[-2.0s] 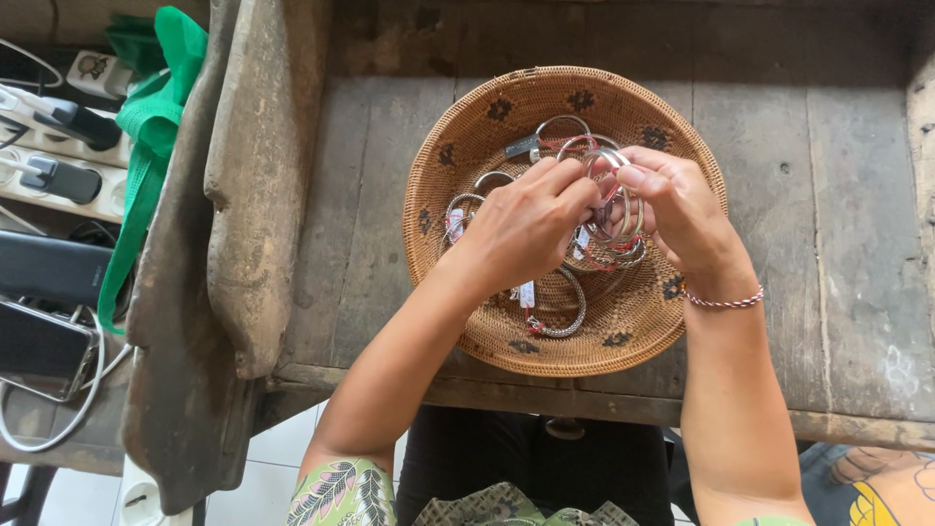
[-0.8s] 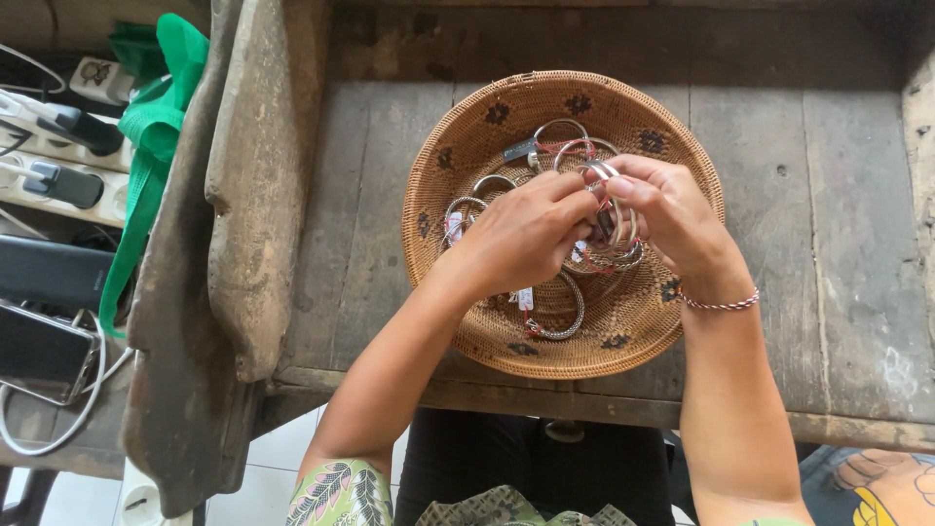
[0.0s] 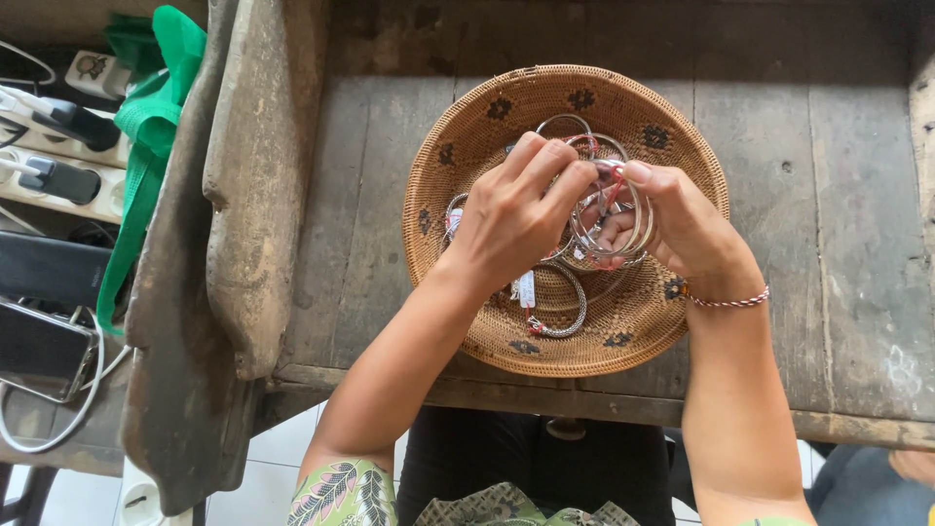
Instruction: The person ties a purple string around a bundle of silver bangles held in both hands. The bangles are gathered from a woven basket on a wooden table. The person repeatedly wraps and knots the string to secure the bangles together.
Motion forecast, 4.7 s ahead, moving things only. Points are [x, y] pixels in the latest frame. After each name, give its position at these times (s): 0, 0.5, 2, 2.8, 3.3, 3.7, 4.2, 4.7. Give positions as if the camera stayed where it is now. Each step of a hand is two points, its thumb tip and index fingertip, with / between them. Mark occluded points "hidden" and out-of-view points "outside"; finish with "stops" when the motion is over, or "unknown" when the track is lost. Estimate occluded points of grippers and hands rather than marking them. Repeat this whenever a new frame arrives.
bundle of silver bangles: [611, 210] [608, 205] [598, 208] [600, 204] [606, 182] [605, 185] [602, 191] [600, 194]
purple fabric string: [600, 172] [593, 170] [594, 158] [591, 153] [603, 139] [601, 145] [596, 146] [585, 144]
left hand: [587, 168]/[585, 178] [585, 170]/[573, 175] [593, 173]/[582, 169] [585, 156]/[593, 148] [586, 154]/[592, 152] [593, 149]/[593, 151] [596, 151]/[594, 149] [589, 151]/[586, 143]
right hand: [624, 165]/[581, 187] [620, 165]/[576, 184] [607, 182]/[573, 181] [609, 174]/[567, 189] [623, 146]/[571, 142] [618, 151]/[572, 143] [615, 157]/[571, 156] [606, 166]/[573, 154]

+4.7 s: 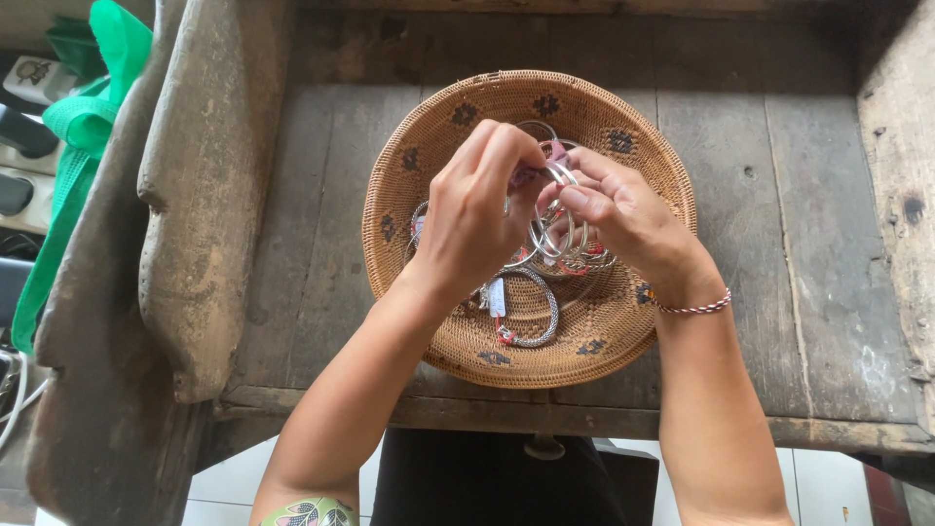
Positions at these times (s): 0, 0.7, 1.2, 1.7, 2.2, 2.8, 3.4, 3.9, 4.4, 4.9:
bundle of silver bangles: [560, 212] [568, 215] [569, 184] [554, 189] [560, 184] [569, 167] [567, 183] [577, 168] [578, 178] [572, 178]
purple fabric string: [541, 162] [560, 170] [571, 158] [538, 150] [556, 134] [551, 140] [551, 150] [563, 143] stops
left hand: [546, 169]/[541, 161] [550, 168]/[564, 158] [564, 172]/[567, 162] [536, 147]/[519, 147] [547, 148]/[549, 124] [543, 142]/[527, 146] [552, 138]/[537, 151] [554, 146]/[545, 134] [556, 135]/[550, 145] [533, 143]/[524, 148]
right hand: [564, 184]/[534, 174] [572, 173]/[533, 183] [572, 175]/[552, 142] [555, 205]/[542, 130] [559, 179]/[540, 139] [576, 158]/[548, 124] [568, 147]/[541, 160] [590, 146]/[563, 139] [590, 139]/[568, 147] [565, 168]/[558, 150]

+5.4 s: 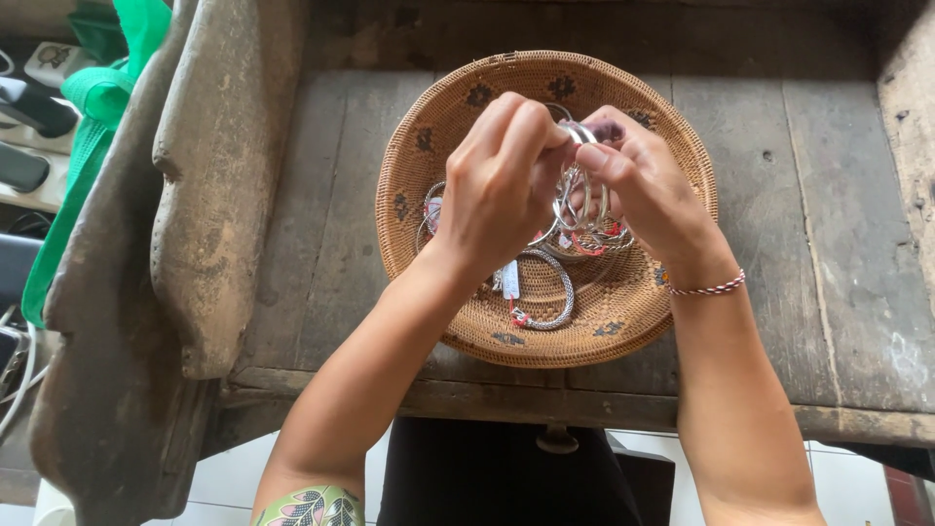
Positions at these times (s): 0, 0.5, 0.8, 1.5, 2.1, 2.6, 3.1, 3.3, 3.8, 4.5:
bundle of silver bangles: [583, 175] [584, 174] [583, 166] [568, 160] [579, 180] [583, 176] [573, 169] [576, 174] [600, 173] [597, 173]
purple fabric string: [587, 133] [579, 135] [568, 135] [551, 143] [572, 146] [570, 142] [571, 133] [563, 142] [589, 147] [583, 146]
left hand: [562, 133]/[547, 153] [550, 136]/[542, 145] [548, 137]/[531, 143] [544, 154]/[527, 154] [566, 132]/[551, 149] [566, 129]/[548, 140] [546, 140]/[529, 145] [564, 144]/[535, 148] [585, 137]/[564, 153] [577, 137]/[570, 139]
right hand: [575, 148]/[572, 156] [582, 155]/[576, 148] [572, 166]/[561, 134] [564, 184]/[558, 113] [594, 148]/[556, 163] [592, 154]/[566, 157] [564, 167]/[554, 131] [571, 179]/[565, 124] [617, 126]/[585, 151] [606, 124]/[583, 141]

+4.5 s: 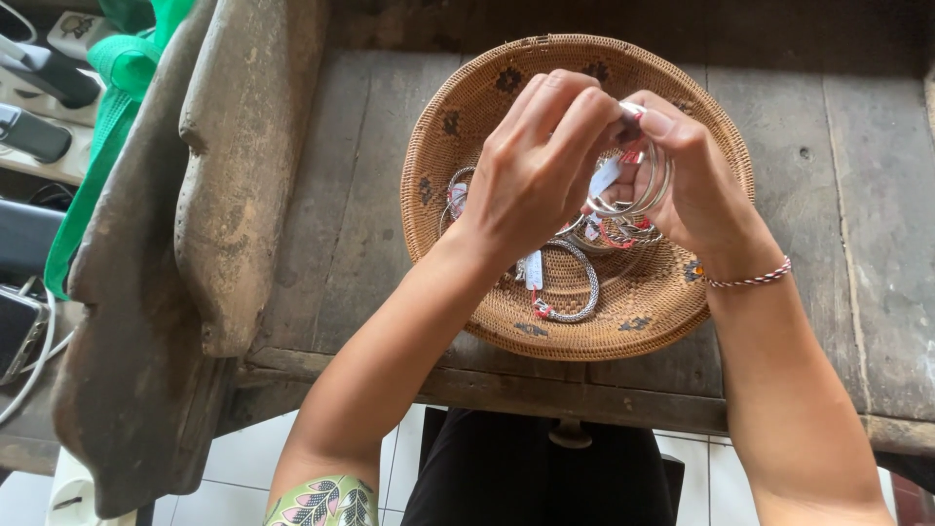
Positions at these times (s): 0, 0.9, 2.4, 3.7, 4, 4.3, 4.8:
bundle of silver bangles: [630, 162] [612, 158] [603, 144] [567, 161] [560, 168] [575, 153] [606, 150]
purple fabric string: [621, 131] [596, 128] [578, 123] [582, 143] [597, 162] [597, 147] [591, 116]
left hand: [615, 122]/[606, 124] [582, 133]/[563, 139] [573, 132]/[557, 136] [554, 164]/[541, 159] [596, 188]/[583, 180] [573, 159]/[548, 155] [582, 122]/[554, 139]
right hand: [640, 112]/[613, 129] [623, 152]/[611, 125] [596, 165]/[598, 96] [555, 223]/[578, 111] [552, 229]/[573, 115] [556, 216]/[586, 100] [610, 154]/[600, 115]

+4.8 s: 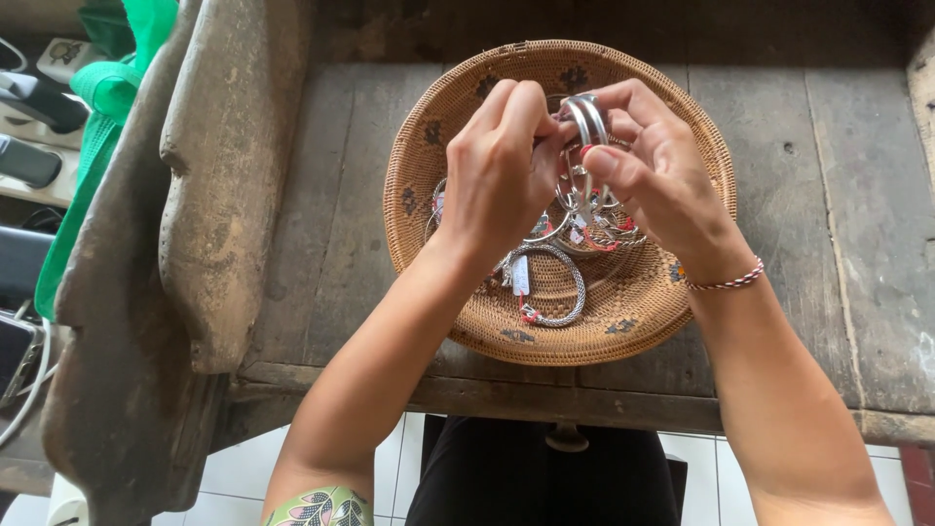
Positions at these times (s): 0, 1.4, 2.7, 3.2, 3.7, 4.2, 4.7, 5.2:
bundle of silver bangles: [586, 150] [584, 164] [546, 164] [566, 149] [570, 147] [598, 136] [595, 138] [589, 147]
purple fabric string: [570, 117] [576, 119] [587, 197] [581, 150] [580, 128] [577, 128] [580, 121] [573, 110]
left hand: [562, 124]/[534, 141] [568, 122]/[549, 126] [585, 206]/[588, 182] [532, 158]/[526, 163] [541, 140]/[534, 136] [577, 132]/[564, 119] [553, 133]/[556, 123] [580, 116]/[570, 111]
right hand: [588, 154]/[580, 116] [580, 138]/[571, 125] [537, 226]/[545, 108] [557, 180]/[570, 89] [548, 188]/[564, 77] [599, 150]/[575, 67] [609, 130]/[581, 73] [616, 123]/[584, 95]

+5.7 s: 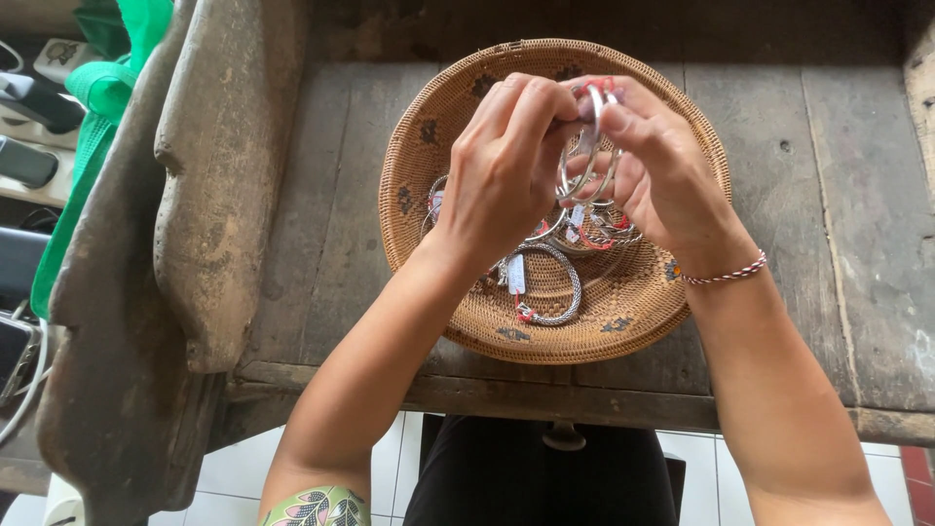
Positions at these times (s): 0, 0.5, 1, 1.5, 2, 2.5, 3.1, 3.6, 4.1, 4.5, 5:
bundle of silver bangles: [587, 145] [578, 161] [580, 166] [583, 150] [549, 152] [558, 151] [578, 162] [582, 166] [561, 157] [542, 163] [558, 161]
purple fabric string: [584, 104] [546, 127] [551, 124] [533, 145] [583, 180] [569, 162] [559, 125] [561, 131] [563, 127] [566, 155] [546, 167]
left hand: [572, 114]/[567, 123] [545, 123]/[542, 126] [559, 115]/[545, 128] [587, 149]/[566, 144] [577, 205]/[568, 183] [530, 164]/[523, 164] [556, 112]/[540, 137] [564, 122]/[551, 144] [546, 124]/[527, 127] [562, 175]/[517, 178] [558, 206]/[558, 214]
right hand: [605, 113]/[575, 95] [582, 149]/[559, 117] [590, 138]/[562, 123] [595, 134]/[559, 100] [534, 190]/[536, 104] [544, 180]/[545, 102] [591, 133]/[557, 117] [582, 130]/[561, 144] [555, 208]/[564, 107] [541, 227]/[545, 133] [559, 222]/[564, 114]

